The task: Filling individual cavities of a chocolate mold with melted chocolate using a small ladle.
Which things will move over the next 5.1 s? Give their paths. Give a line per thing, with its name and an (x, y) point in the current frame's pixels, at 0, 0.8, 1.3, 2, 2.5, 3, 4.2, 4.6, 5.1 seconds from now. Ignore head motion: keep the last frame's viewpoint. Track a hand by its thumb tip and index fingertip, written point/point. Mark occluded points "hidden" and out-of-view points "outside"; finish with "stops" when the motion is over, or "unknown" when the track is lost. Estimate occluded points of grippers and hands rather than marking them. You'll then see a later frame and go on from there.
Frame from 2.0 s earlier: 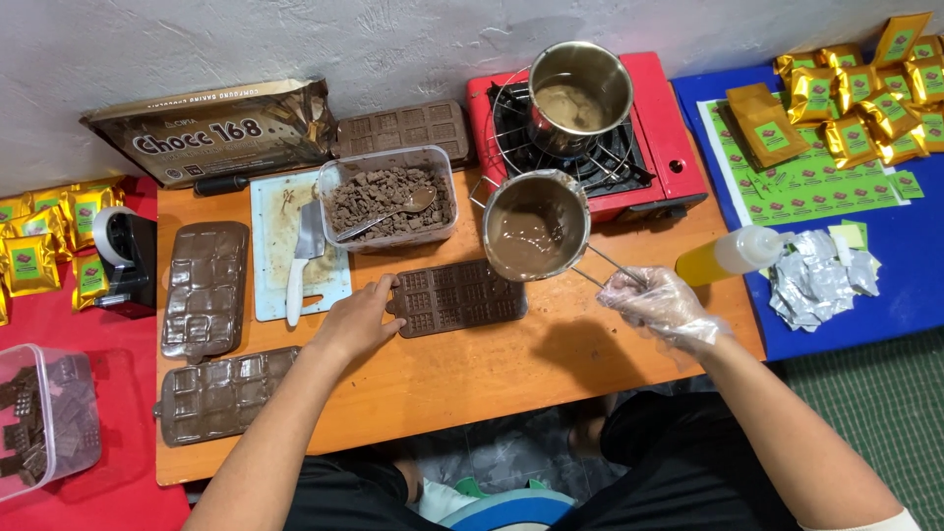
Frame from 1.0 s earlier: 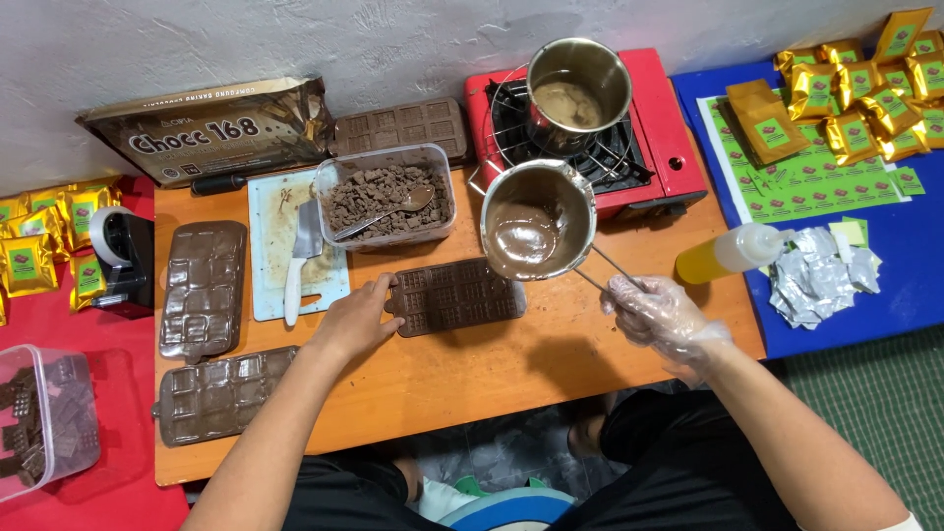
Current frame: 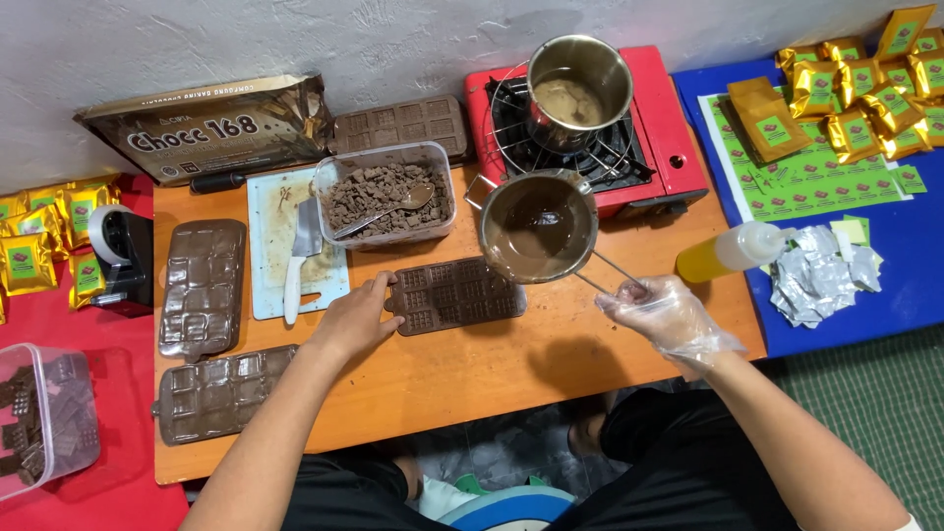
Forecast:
small steel ladle pot with wire handle: (538, 226) (535, 227) (526, 236) (527, 236) (531, 232) (531, 232) (532, 233) (530, 236) (517, 241)
right hand: (593, 301)/(619, 316) (638, 257)/(620, 309) (635, 262)/(624, 316) (637, 267)/(627, 314) (645, 262)/(633, 311) (643, 261)/(633, 308) (646, 261)/(637, 309) (643, 264)/(635, 310) (625, 271)/(621, 311)

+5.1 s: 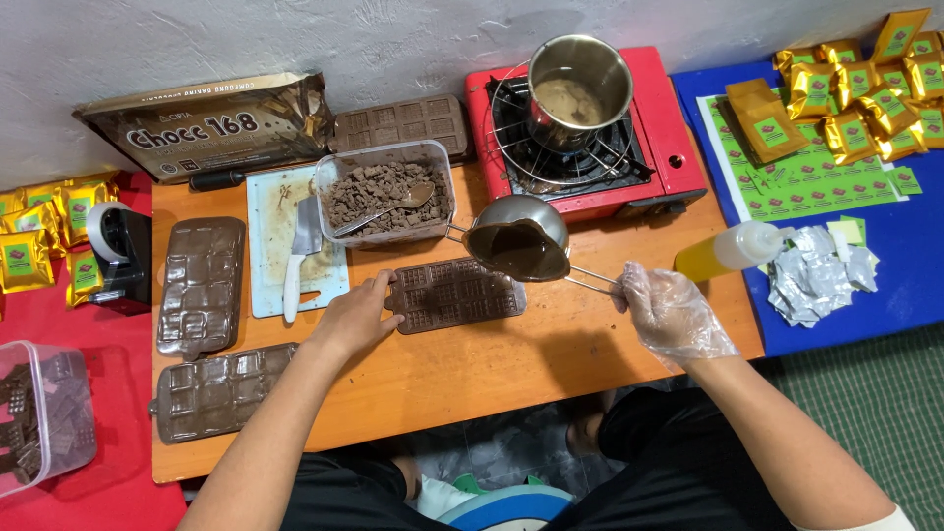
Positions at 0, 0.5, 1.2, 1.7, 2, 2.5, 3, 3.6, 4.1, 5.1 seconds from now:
small steel ladle pot with wire handle: (518, 239) (528, 233) (534, 237) (522, 256) (520, 258) (518, 263) (515, 265) (527, 262) (526, 266) (517, 262)
right hand: (626, 269)/(621, 309) (635, 261)/(626, 312) (647, 260)/(636, 315) (632, 276)/(634, 316) (632, 277)/(637, 316) (629, 277)/(635, 315) (627, 278)/(634, 316) (638, 276)/(645, 315) (637, 279)/(647, 316) (622, 274)/(629, 314)

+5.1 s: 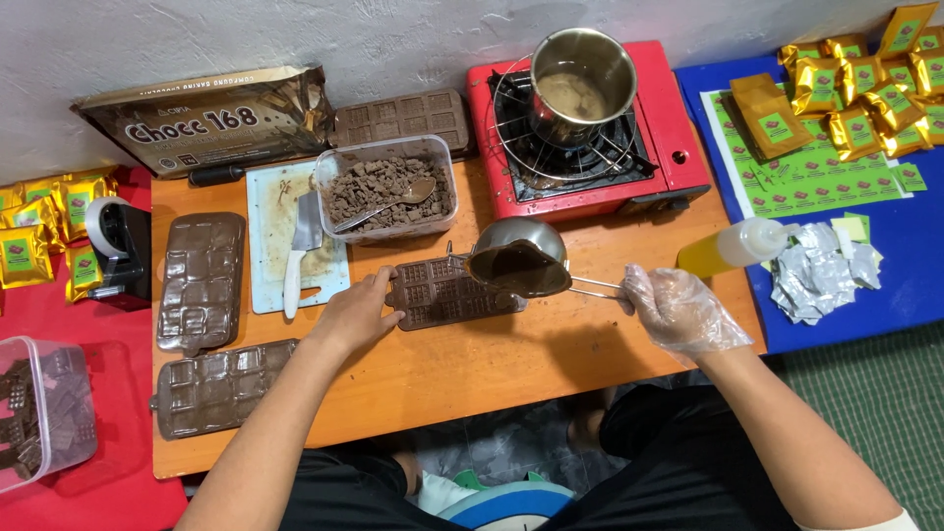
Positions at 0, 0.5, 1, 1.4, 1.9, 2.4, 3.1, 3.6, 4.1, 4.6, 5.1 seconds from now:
small steel ladle pot with wire handle: (519, 258) (510, 264) (516, 258) (521, 258) (517, 256) (513, 219) (485, 204) (478, 211) stops
left hand: (397, 315)/(393, 277) (397, 315)/(393, 277) (396, 317)/(393, 279) (397, 319)/(392, 280) (394, 325)/(386, 285) (386, 322)/(371, 281) (395, 334)/(382, 294) stops
right hand: (625, 270)/(632, 311) (615, 276)/(626, 315) (620, 271)/(630, 313) (627, 270)/(640, 309) (622, 255)/(637, 299) (608, 221)/(611, 278) (585, 229)/(581, 276) (582, 236)/(580, 279) stops

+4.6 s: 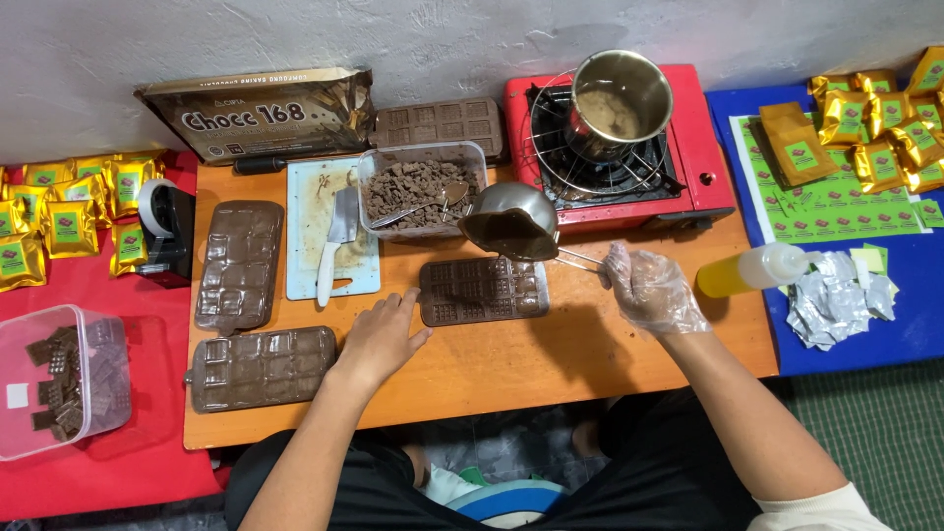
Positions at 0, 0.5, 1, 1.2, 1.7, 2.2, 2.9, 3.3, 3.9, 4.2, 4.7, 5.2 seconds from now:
small steel ladle pot with wire handle: (510, 221) (507, 223) (521, 218) (521, 219) (519, 220) (501, 226) (498, 226) (499, 224) (516, 224) (530, 216) (521, 238) (511, 243)
right hand: (608, 251)/(609, 289) (605, 253)/(604, 288) (621, 244)/(618, 288) (619, 247)/(620, 288) (618, 247)/(618, 288) (594, 252)/(596, 291) (592, 255)/(596, 291) (592, 254)/(595, 290) (611, 247)/(609, 290) (637, 238)/(617, 289) (626, 261)/(619, 300) (620, 267)/(621, 302)

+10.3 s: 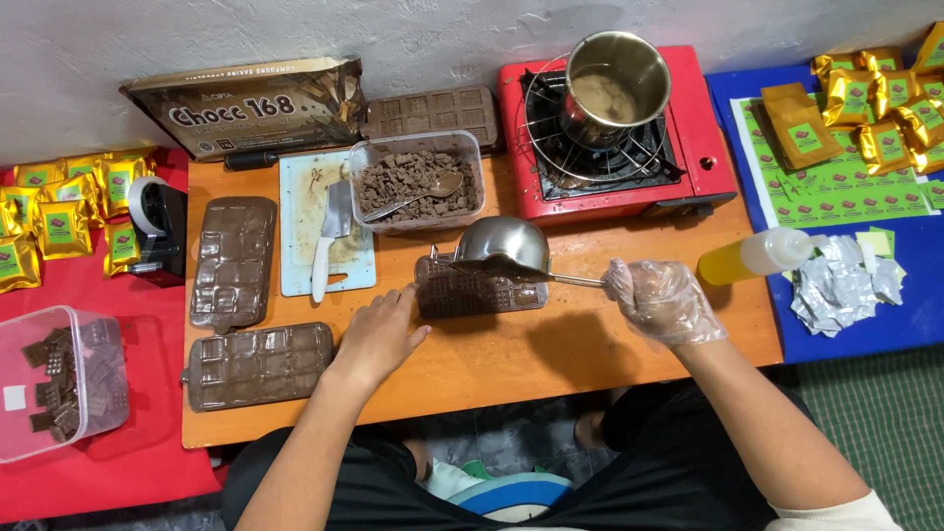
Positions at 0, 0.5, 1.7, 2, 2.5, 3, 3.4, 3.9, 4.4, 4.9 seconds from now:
small steel ladle pot with wire handle: (501, 249) (500, 251) (512, 233) (514, 230) (514, 244) (508, 259) stops
right hand: (613, 269)/(620, 300) (610, 268)/(619, 299) (608, 250)/(600, 296) (610, 250)/(602, 295) (623, 260)/(619, 301) (619, 271)/(623, 304) stops

